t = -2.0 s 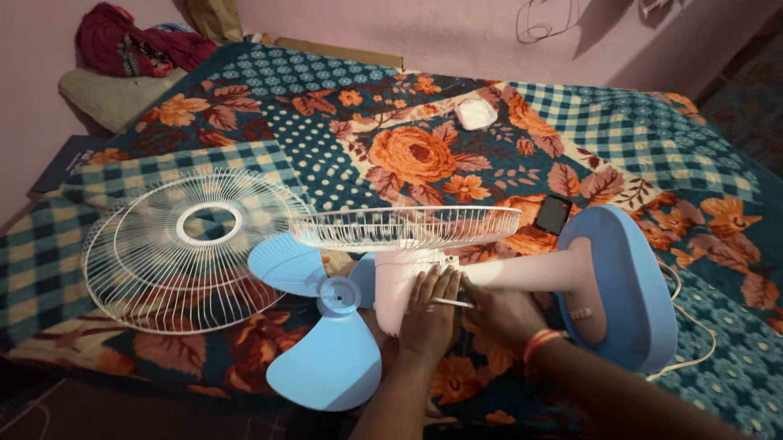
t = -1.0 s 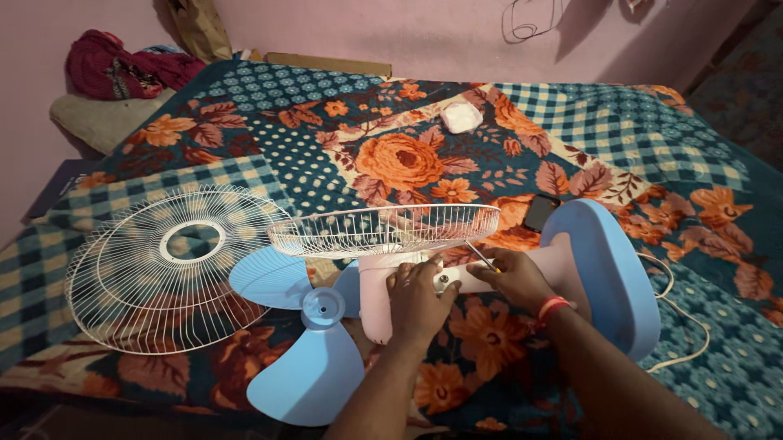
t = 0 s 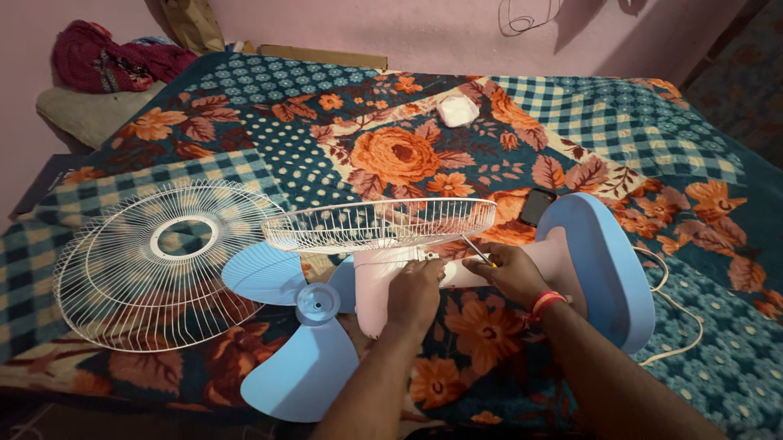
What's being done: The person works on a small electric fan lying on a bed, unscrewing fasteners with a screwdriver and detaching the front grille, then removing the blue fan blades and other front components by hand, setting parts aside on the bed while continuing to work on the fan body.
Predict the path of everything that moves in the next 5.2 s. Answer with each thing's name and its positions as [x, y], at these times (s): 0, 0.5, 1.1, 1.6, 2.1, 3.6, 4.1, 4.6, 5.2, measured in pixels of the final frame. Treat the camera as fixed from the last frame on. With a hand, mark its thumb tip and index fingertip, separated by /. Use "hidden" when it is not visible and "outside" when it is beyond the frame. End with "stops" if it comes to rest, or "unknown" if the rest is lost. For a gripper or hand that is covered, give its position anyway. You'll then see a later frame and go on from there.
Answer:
small screwdriver: [485, 258] [487, 258] [485, 257] [484, 258] [488, 256] [487, 258] [491, 260] [485, 258] [460, 295]
left hand: [439, 273]/[442, 268] [435, 275]/[441, 264] [437, 272]/[440, 263] [442, 276]/[444, 262] [447, 275]/[437, 255] [442, 277]/[437, 275] [450, 281]/[434, 254] stops
right hand: [467, 263]/[471, 259] [468, 262]/[472, 257] [468, 261]/[471, 260] [469, 261]/[474, 259] [469, 261]/[472, 257] [469, 261]/[472, 255] [471, 261]/[472, 256] [468, 262]/[472, 261] [451, 308]/[453, 262]

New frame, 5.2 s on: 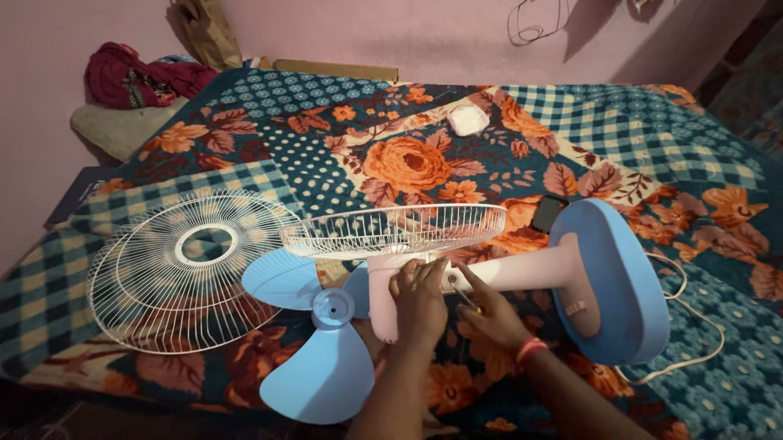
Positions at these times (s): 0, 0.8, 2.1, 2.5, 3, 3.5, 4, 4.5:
small screwdriver: [470, 303] [454, 323] [491, 272] [490, 274] [496, 275] [493, 275] [493, 276] [488, 278]
left hand: [440, 287]/[444, 261] [440, 306]/[439, 272] [440, 295]/[454, 283] [438, 306]/[446, 288] [461, 306]/[453, 279] [454, 315]/[444, 284] [449, 309]/[454, 279] [437, 306]/[434, 272]
right hand: [461, 316]/[462, 270] [454, 328]/[454, 294] [480, 281]/[491, 266] [481, 281]/[491, 264] [483, 282]/[492, 264] [481, 283]/[491, 265] [483, 283]/[493, 266] [481, 291]/[491, 265]

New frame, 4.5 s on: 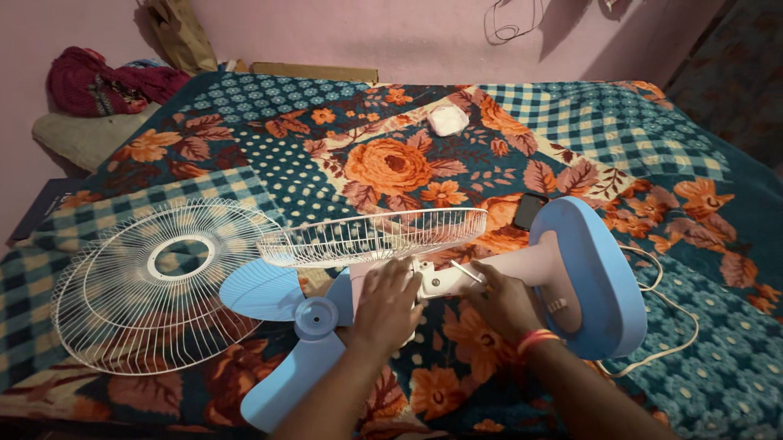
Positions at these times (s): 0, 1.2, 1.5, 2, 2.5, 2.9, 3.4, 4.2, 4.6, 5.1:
pink and blue fan body with rear grille: [443, 280] [470, 227] [465, 278] [463, 273] [459, 270] [456, 269] [461, 269] [460, 264] [461, 268] [449, 272]
blue three-blade fan propeller: [314, 318] [314, 318] [314, 318] [279, 387] [238, 353] [74, 190] [189, 250] [222, 246] stops
small screwdriver: [475, 276] hidden hidden hidden [482, 256] [483, 251] [487, 252] [487, 291] [487, 291] [467, 250]
round white blade cap: hidden hidden hidden hidden [332, 369] [332, 369] [332, 369] [332, 369] [332, 369] [297, 358]
left hand: [425, 306]/[421, 272] [433, 219]/[391, 160] [409, 257]/[370, 212] [312, 407]/[281, 379] [133, 368]/[100, 364] [112, 176]/[106, 169] [261, 303]/[263, 289] [359, 295]/[300, 297] [355, 315]/[306, 297] [316, 351]/[304, 344]
right hand: [468, 290]/[477, 264] [520, 263]/[508, 228] [508, 324]/[490, 296] [487, 294]/[501, 271] [472, 287]/[493, 268] [477, 263]/[498, 265] [483, 267]/[501, 271] [473, 300]/[484, 293] [468, 305]/[494, 278] [449, 285]/[466, 259]

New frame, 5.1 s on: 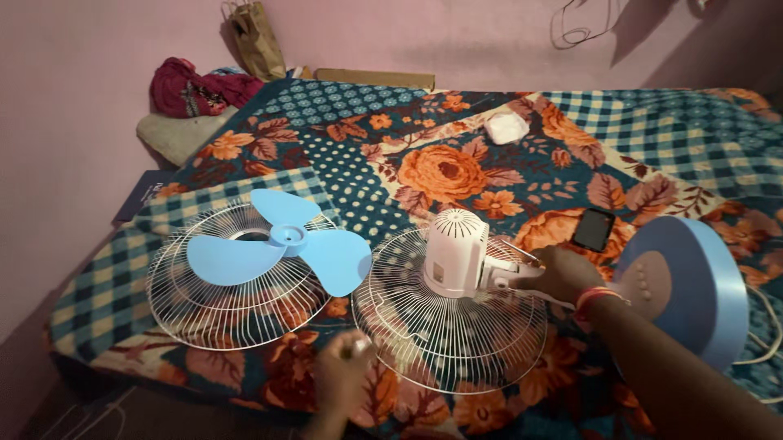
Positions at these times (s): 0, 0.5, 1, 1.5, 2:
pink and blue fan body with rear grille: [510, 276] [513, 281] [516, 275] [527, 276] [533, 276]
small screwdriver: [531, 255] [519, 266] [519, 268] hidden hidden
round white blade cap: [356, 348] [351, 326] [346, 303] [346, 303] hidden
left hand: [373, 343]/[362, 336] [342, 288]/[322, 271] [390, 294]/[355, 319] [366, 295]/[365, 308] [349, 321]/[353, 326]
right hand: [510, 289]/[527, 265] [516, 300]/[530, 267] [525, 291]/[530, 267] [539, 293]/[537, 264] [535, 297]/[530, 268]

